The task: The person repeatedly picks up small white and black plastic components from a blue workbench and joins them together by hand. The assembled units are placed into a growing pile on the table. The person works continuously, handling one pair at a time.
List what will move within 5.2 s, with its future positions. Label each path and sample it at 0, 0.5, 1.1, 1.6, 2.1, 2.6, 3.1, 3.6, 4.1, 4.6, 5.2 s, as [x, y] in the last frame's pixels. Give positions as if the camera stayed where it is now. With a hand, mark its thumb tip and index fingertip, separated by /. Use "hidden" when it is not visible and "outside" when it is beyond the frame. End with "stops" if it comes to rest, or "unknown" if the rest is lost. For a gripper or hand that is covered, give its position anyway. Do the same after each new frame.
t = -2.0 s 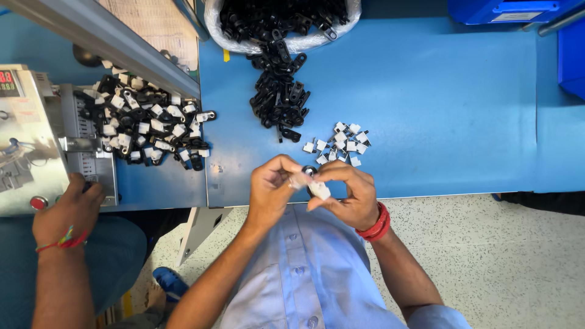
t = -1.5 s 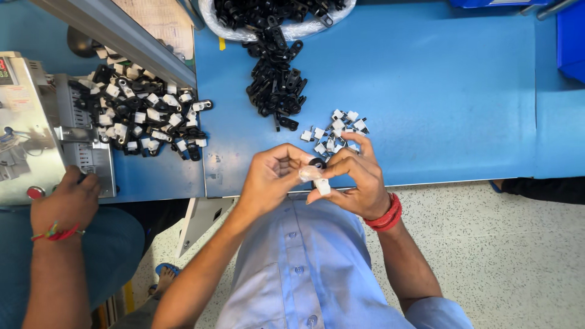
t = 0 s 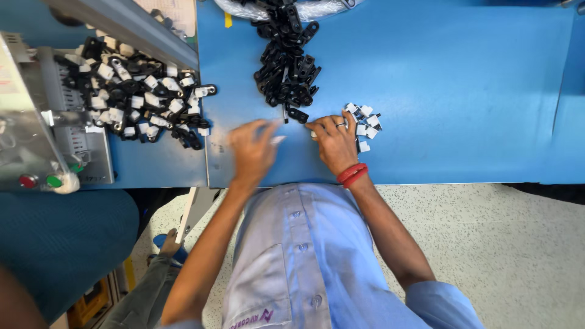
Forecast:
black plastic lever: [297, 115] [319, 145] [319, 156] [309, 181] [318, 155] [314, 158] [311, 156] [305, 161] [310, 159] [314, 156] [266, 137]
white plastic switch: [314, 135] [331, 141] [329, 145] [324, 176] [328, 154] [321, 164] [324, 163] [314, 179] [314, 177] [319, 170] [265, 141]
left hand: [276, 140]/[273, 125] [312, 149]/[314, 134] [307, 154]/[312, 141] [301, 160]/[314, 169] [312, 166]/[308, 155] [301, 170]/[305, 164] [297, 160]/[303, 155] [300, 165]/[298, 162] [297, 163]/[301, 154] [297, 166]/[299, 145] [218, 140]/[214, 122]
right hand: [315, 135]/[308, 124] [327, 145]/[333, 133] [323, 150]/[331, 137] [335, 171]/[332, 169] [329, 158]/[332, 139] [317, 168]/[328, 157] [317, 158]/[327, 152] [301, 194]/[314, 168] [300, 193]/[317, 166] [301, 183]/[322, 157] [342, 155]/[351, 143]

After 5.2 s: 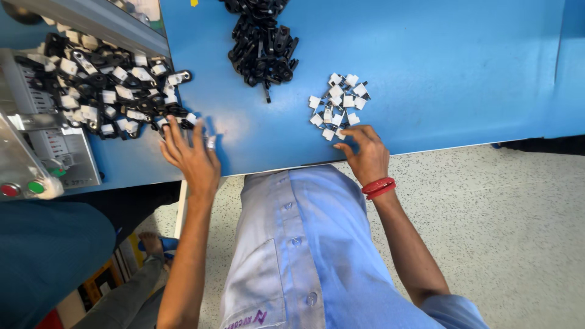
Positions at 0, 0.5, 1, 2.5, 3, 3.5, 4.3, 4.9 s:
black plastic lever: [249, 134] [206, 121] stops
white plastic switch: [248, 140] [197, 119] stops
black plastic lever: hidden [262, 105] [302, 133] [314, 137] [302, 139] [288, 156] [297, 159] [300, 155]
white plastic switch: [340, 133] [345, 133] [318, 116] [328, 138] [319, 138] [300, 170] [297, 183] [298, 175]
left hand: [207, 140]/[200, 122] [261, 109]/[253, 101] [295, 144]/[302, 118] [300, 151]/[303, 146] [289, 143]/[294, 144] [278, 141]/[276, 146] [287, 158]/[291, 157] [294, 170]/[297, 144]
right hand: [335, 144]/[343, 132] [343, 149]/[350, 136] [311, 127]/[312, 109] [311, 157]/[329, 142] [311, 149]/[320, 138] [294, 176]/[306, 162] [289, 198]/[306, 165] [290, 190]/[307, 158]

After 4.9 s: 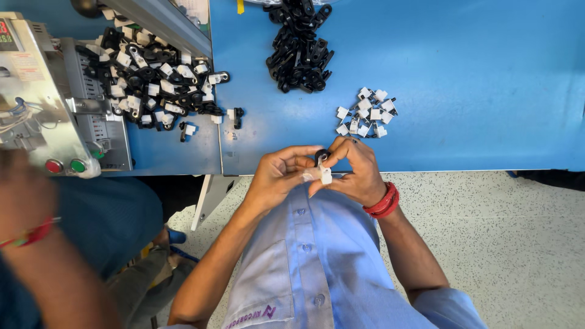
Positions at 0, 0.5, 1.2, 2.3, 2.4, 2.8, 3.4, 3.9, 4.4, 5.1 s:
black plastic lever: [322, 158] [306, 154] hidden hidden hidden hidden hidden hidden hidden hidden
white plastic switch: [325, 175] [314, 156] [214, 94] [219, 98] stops
black plastic lever: hidden hidden hidden [322, 128] [321, 125] [320, 147] [318, 143] [327, 147] [329, 150] [336, 153]
white plastic switch: hidden [349, 149] [349, 149] [346, 124] [344, 120] [337, 132] [332, 142] [334, 157] [347, 158] [354, 156]
left hand: [314, 172]/[320, 147] [296, 157]/[300, 142] [228, 106]/[229, 92] [312, 133]/[323, 108] [311, 129]/[318, 106] [309, 136]/[315, 140] [311, 154]/[310, 144] [320, 154]/[323, 155] [316, 150]/[318, 151] [321, 152]/[328, 151]
right hand: [309, 191]/[329, 162] [313, 171]/[314, 140] [340, 160]/[344, 144] [331, 138]/[336, 117] [331, 132]/[337, 112] [331, 141]/[330, 126] [326, 147]/[329, 128] [323, 168]/[343, 152] [335, 161]/[340, 152] [339, 162]/[353, 155]

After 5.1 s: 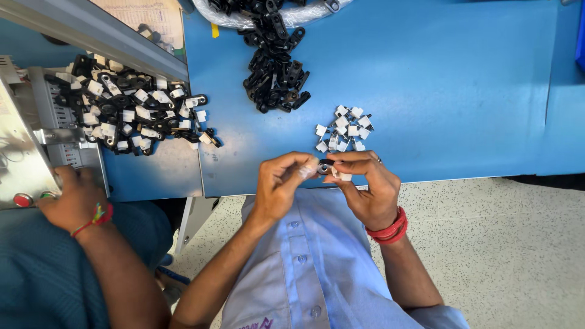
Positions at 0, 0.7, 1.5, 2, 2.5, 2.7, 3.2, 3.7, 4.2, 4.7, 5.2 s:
black plastic lever: [325, 164] [324, 166] [327, 186] [339, 176] [209, 157] hidden hidden hidden hidden hidden hidden
white plastic switch: [343, 175] [336, 175] [329, 205] [340, 193] [213, 148] hidden hidden hidden hidden hidden hidden
black plastic lever: hidden hidden hidden hidden hidden hidden hidden [282, 161] [292, 172] [282, 204] [280, 180]
white plastic switch: [322, 146] [322, 146] [322, 146] [322, 146] [322, 146] [322, 146] [322, 146] [319, 151] [299, 178] [293, 206] [285, 187]
left hand: [310, 164]/[317, 163] [311, 173]/[312, 171] [318, 192]/[322, 182] [318, 184]/[322, 165] [220, 166]/[210, 157] [192, 163]/[173, 154] [276, 99]/[269, 82] [279, 169]/[275, 153] [288, 181]/[282, 159] [277, 188]/[289, 194] [279, 187]/[271, 180]
right hand: [328, 174]/[342, 167] [325, 176]/[343, 171] [315, 218]/[336, 195] [321, 205]/[348, 185] [325, 189]/[336, 149] [330, 176]/[344, 141] [333, 157]/[338, 144] [313, 157]/[320, 141] [301, 174]/[297, 161] [304, 198]/[289, 194] [289, 184]/[285, 162]

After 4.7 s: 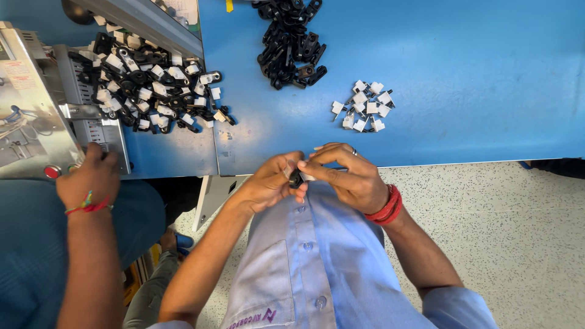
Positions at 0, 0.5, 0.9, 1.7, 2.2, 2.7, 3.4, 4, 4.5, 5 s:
black plastic lever: [295, 179] [294, 154] [311, 160] [328, 154] [311, 159] [319, 140] [316, 155] [321, 141] [307, 127] hidden
white plastic switch: [307, 175] [300, 153] [315, 167] [338, 155] [322, 151] [333, 145] [323, 170] [323, 156] [317, 133] [194, 119]
white plastic switch: hidden hidden hidden hidden hidden [358, 63] [358, 63] [358, 63] [358, 63] [360, 87]
left hand: [291, 164]/[303, 172] [293, 162]/[285, 154] [308, 167]/[315, 169] [308, 166]/[319, 155] [307, 150]/[308, 152] [307, 145]/[312, 143] [301, 154]/[310, 148] [304, 153]/[309, 140] [296, 143]/[299, 121] [206, 139]/[202, 122]
right hand: [318, 173]/[303, 166] [304, 158]/[300, 134] [309, 179]/[317, 158] [326, 168]/[353, 148] [316, 161]/[335, 125] [323, 147]/[339, 139] [313, 185]/[325, 163] [310, 171]/[327, 147] [311, 141]/[316, 124] [346, 81]/[354, 66]

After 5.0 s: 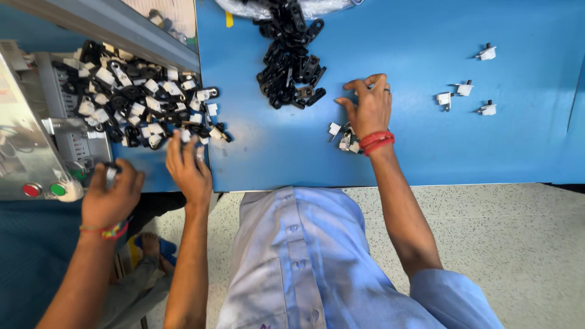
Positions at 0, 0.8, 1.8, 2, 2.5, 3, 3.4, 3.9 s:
black plastic lever: hidden [328, 147] [334, 200] [328, 169] [325, 172] [330, 170] [337, 188] [327, 191]
white plastic switch: [361, 119] [365, 160] [342, 198] [346, 180] [338, 188] [352, 194] [372, 212] [343, 221]
left hand: [197, 153]/[193, 136] [328, 138]/[328, 130] [316, 202]/[314, 195] [319, 180]/[317, 171] [318, 180]/[320, 183] [313, 179]/[315, 174] [314, 189]/[318, 188] [303, 187]/[316, 179]
right hand: [342, 100]/[350, 86] [345, 161]/[359, 147] [339, 196]/[333, 184] [331, 182]/[340, 160] [325, 192]/[339, 177] [328, 182]/[341, 176] [334, 204]/[360, 194] [326, 223]/[335, 202]

